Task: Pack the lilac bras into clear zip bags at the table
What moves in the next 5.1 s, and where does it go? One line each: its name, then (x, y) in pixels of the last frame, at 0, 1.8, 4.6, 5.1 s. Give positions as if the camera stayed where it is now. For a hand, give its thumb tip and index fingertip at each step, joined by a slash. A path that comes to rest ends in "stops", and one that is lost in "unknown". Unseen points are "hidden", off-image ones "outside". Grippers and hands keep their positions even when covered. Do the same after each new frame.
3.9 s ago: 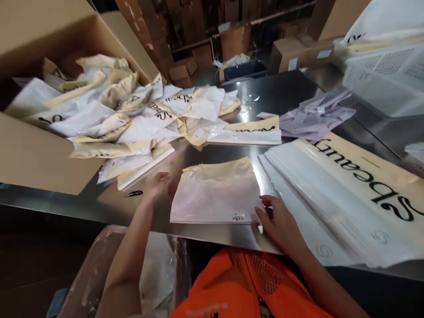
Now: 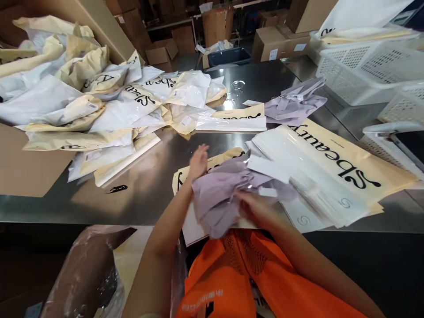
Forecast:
left hand: (206, 153)/(208, 149) (149, 189)/(154, 185) unknown

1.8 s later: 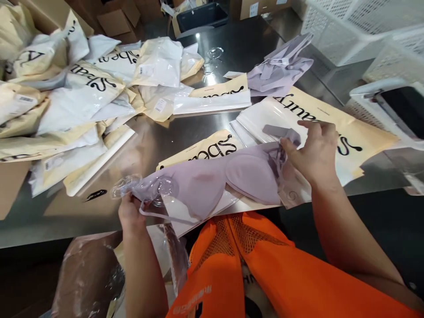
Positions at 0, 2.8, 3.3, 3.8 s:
right hand: (285, 141)/(299, 124) (306, 145)/(288, 142) outside (310, 70)/(310, 90)

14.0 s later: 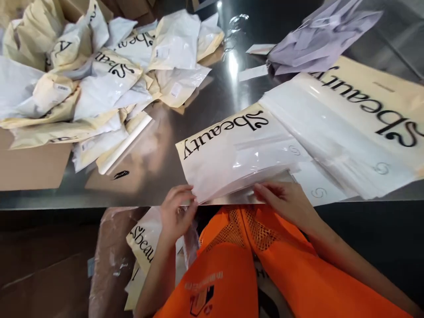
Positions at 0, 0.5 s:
flat cream and clear zip bag: (235, 155) (214, 165)
left hand: (195, 199)/(199, 200) (165, 194)/(166, 200)
right hand: (253, 184)/(255, 195) (221, 224)/(235, 232)

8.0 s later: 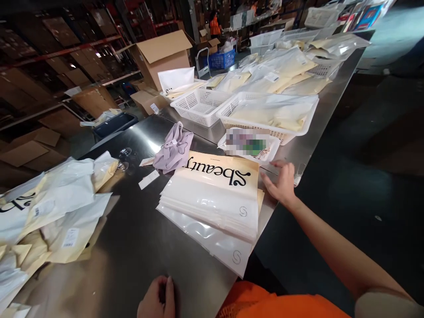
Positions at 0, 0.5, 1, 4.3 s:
right hand: (262, 170)/(269, 162) (248, 154)/(253, 138) unknown

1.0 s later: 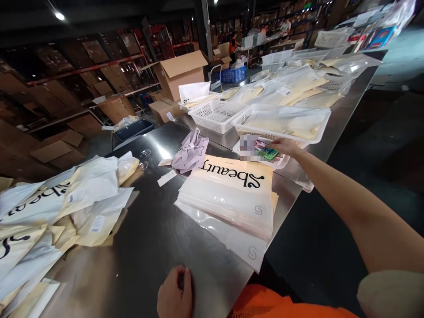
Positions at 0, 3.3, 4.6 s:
left hand: (184, 267)/(188, 276) (167, 264)/(175, 261) unknown

